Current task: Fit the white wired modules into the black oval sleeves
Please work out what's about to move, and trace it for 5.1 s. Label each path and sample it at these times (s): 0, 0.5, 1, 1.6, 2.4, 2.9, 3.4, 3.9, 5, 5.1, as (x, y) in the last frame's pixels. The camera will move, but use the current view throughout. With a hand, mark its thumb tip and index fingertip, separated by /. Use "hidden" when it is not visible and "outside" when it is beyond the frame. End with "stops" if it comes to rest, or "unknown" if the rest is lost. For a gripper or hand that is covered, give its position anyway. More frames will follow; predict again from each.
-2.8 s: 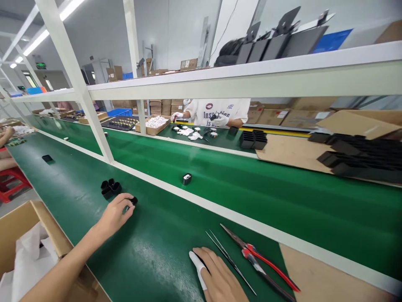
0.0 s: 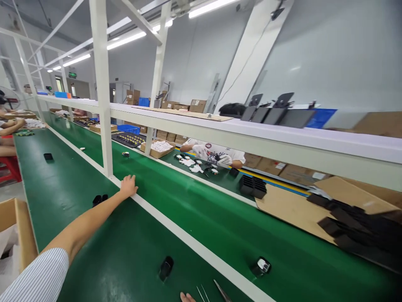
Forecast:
black oval sleeve: (166, 268) (166, 268) (166, 268) (163, 268) (166, 284) (168, 290) (165, 294) (170, 285) (160, 277) (160, 276)
white wired module: hidden (180, 227) outside (192, 279) (177, 271) (188, 279) (185, 280) (182, 281) (164, 263) (164, 263)
metal tweezers: (203, 294) (203, 294) (203, 294) (203, 294) (203, 294) (203, 294) (203, 294) outside outside outside
left hand: (142, 185)/(140, 178) (170, 229)/(177, 214) (173, 289)/(182, 255) (159, 287)/(173, 257) (164, 297)/(181, 268) outside/(183, 275) outside/(182, 285) (165, 300)/(176, 290) stops

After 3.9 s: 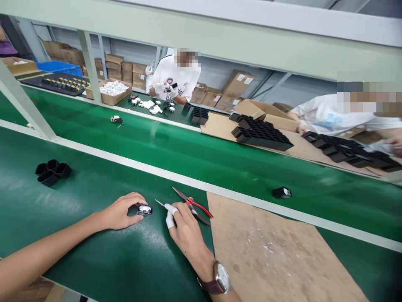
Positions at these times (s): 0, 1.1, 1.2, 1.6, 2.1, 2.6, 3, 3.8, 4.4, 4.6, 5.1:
black oval sleeve: (141, 210) (129, 210) (128, 210) (133, 211) (138, 194) (148, 180) (136, 145) (143, 147) (171, 151) (200, 162) (200, 162)
white wired module: (145, 210) (120, 206) (120, 206) (123, 210) (143, 189) (155, 176) hidden hidden (173, 149) (202, 160) (202, 160)
metal tweezers: (167, 208) (154, 214) (153, 214) (163, 207) (162, 206) (169, 206) (174, 207) (174, 205) (177, 203) stops
white wired module: (30, 126) (30, 126) (30, 126) (30, 126) (30, 126) (30, 126) (30, 126) (30, 126) (30, 126) (30, 126) (127, 149)
left hand: (141, 216)/(148, 207) (143, 218)/(146, 209) (142, 217)/(146, 210) (141, 218)/(149, 211) (136, 192)/(137, 191) (138, 177)/(134, 171) (135, 149)/(132, 140) (137, 145)/(132, 140) (154, 162)/(155, 156) (158, 191)/(163, 191) (128, 149)/(128, 141)
right hand: (174, 213)/(166, 207) (166, 220)/(158, 225) (167, 221)/(158, 225) (173, 210)/(166, 205) (164, 211)/(160, 200) (172, 212)/(163, 203) (175, 212)/(164, 205) (177, 211)/(166, 206) (178, 213)/(167, 208) (177, 212)/(166, 206) (179, 212)/(169, 204)

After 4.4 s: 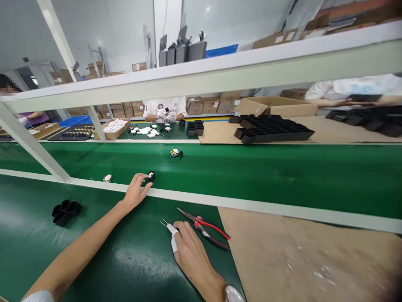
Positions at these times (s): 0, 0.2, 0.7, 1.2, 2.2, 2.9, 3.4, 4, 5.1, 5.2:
black oval sleeve: (151, 176) (159, 185) stops
white wired module: (151, 174) (159, 183) stops
metal tweezers: (170, 226) (168, 227) (172, 229) (166, 229) (153, 222) (153, 222) (153, 222) (153, 222) (142, 242) (141, 242)
white wired module: (107, 178) (107, 178) (119, 179) (138, 234) (141, 234) (132, 235) (131, 236) (133, 237) (130, 242) (129, 242)
black oval sleeve: hidden hidden hidden (69, 210) (127, 230) (133, 235) (133, 237) (136, 240) stops
left hand: (151, 186)/(152, 180) (158, 216)/(164, 216) (128, 178)/(127, 170) (145, 236)/(144, 213) (135, 239)/(138, 226) (139, 242)/(143, 218) (138, 244)/(144, 219) (141, 248)/(148, 224) (144, 258)/(147, 225) (144, 258)/(147, 224)
right hand: (183, 240)/(170, 235) (180, 238)/(168, 232) (184, 238)/(172, 230) (182, 237)/(173, 234) (158, 241)/(153, 224) (155, 248)/(145, 230) (153, 249)/(144, 227) (153, 250)/(144, 231) (165, 253)/(158, 252) (166, 256)/(159, 260)

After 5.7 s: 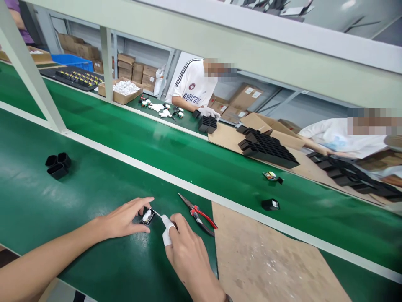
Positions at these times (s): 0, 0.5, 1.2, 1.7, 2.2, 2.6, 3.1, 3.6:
metal tweezers: (164, 219) (163, 218) (166, 221) (164, 220) (162, 220) (163, 220) (164, 215) (191, 225)
left hand: (148, 230)/(154, 200) (148, 230)/(155, 200) (144, 223)/(155, 200) (144, 223)/(155, 199) (144, 223)/(155, 198) (144, 222)/(155, 199) (144, 222)/(153, 203) (147, 221)/(145, 212)
right hand: (176, 233)/(166, 233) (175, 234)/(165, 234) (182, 235)/(171, 235) (172, 227)/(164, 229) (171, 226)/(164, 231) (170, 225)/(163, 229) (175, 221)/(168, 220) (161, 223)/(157, 210)

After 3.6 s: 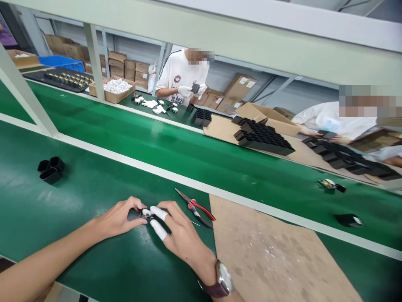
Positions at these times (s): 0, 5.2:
white wired module: (147, 214) (197, 172)
black oval sleeve: (138, 215) (195, 175)
left hand: (144, 219)/(142, 210) (62, 181)/(64, 170)
right hand: (157, 220)/(153, 208) (110, 255)/(102, 248)

